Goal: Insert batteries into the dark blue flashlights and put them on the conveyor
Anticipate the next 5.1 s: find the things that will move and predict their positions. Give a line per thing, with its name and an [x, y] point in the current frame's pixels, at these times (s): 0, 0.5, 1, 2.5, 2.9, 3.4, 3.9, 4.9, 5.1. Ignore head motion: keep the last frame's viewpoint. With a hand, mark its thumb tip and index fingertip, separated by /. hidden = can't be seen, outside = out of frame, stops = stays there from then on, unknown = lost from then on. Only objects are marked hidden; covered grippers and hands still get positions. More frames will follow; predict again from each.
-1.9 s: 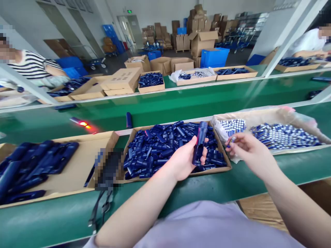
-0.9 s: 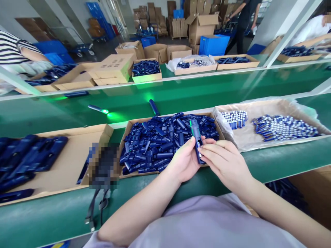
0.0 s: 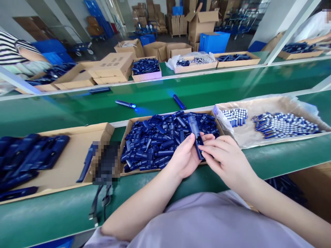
right hand: [205, 153]/[198, 148] [205, 149]/[201, 146] [206, 153]/[202, 150] [210, 147]/[203, 143] [210, 148]/[203, 146] [207, 153]/[202, 149] [212, 152]/[203, 142] [246, 132]/[247, 132] [233, 135]/[234, 134]

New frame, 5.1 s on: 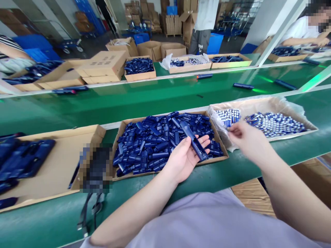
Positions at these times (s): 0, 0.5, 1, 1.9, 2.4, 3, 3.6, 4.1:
dark blue flashlight: [194, 141] [194, 142] [192, 142] [200, 153] [194, 147] [167, 128] [189, 131] [185, 134]
blue and white battery: [229, 129] [233, 128] [233, 126] [213, 139] [190, 153] hidden hidden hidden
dark blue battery cover: hidden hidden hidden hidden hidden [182, 133] [192, 142] [186, 143]
left hand: [191, 137]/[199, 137] [195, 140]/[200, 140] [187, 136]/[199, 140] [200, 142]/[201, 157] [190, 138]/[198, 151] [159, 126]/[172, 125] [186, 133]/[194, 134] [183, 132]/[192, 138]
right hand: [227, 136]/[228, 134] [204, 152]/[202, 153] [234, 129]/[237, 130] [207, 161]/[205, 161] [211, 153]/[199, 148] [180, 134]/[181, 134] [193, 133]/[194, 132] [191, 129]/[186, 116]

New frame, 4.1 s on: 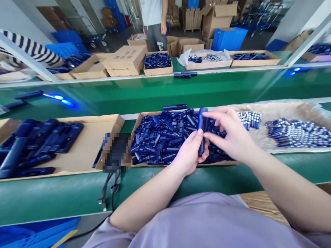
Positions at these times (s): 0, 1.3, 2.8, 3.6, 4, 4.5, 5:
dark blue flashlight: [202, 131] hidden [315, 92] stops
dark blue flashlight: [175, 107] [257, 129] [210, 143] [205, 138] [208, 141] [209, 145] [217, 144]
blue and white battery: hidden hidden [215, 152] [209, 146] [211, 150] [206, 152] hidden
blue and white battery: hidden hidden hidden hidden hidden [253, 125] [224, 149]
right hand: [210, 127]/[206, 113] [254, 142]/[253, 131] [220, 156]/[215, 154] [213, 166]/[208, 154] [253, 132]/[245, 127] [254, 130]/[257, 131] [229, 154]/[228, 156]

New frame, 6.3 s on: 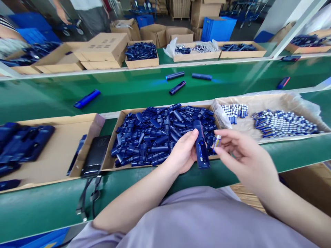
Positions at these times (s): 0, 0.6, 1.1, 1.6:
blue and white battery: [216, 142] [207, 154] [205, 156] [200, 153]
right hand: [219, 147]/[217, 133] [210, 150]/[203, 145] [210, 164]/[203, 148] [216, 146]/[205, 140]

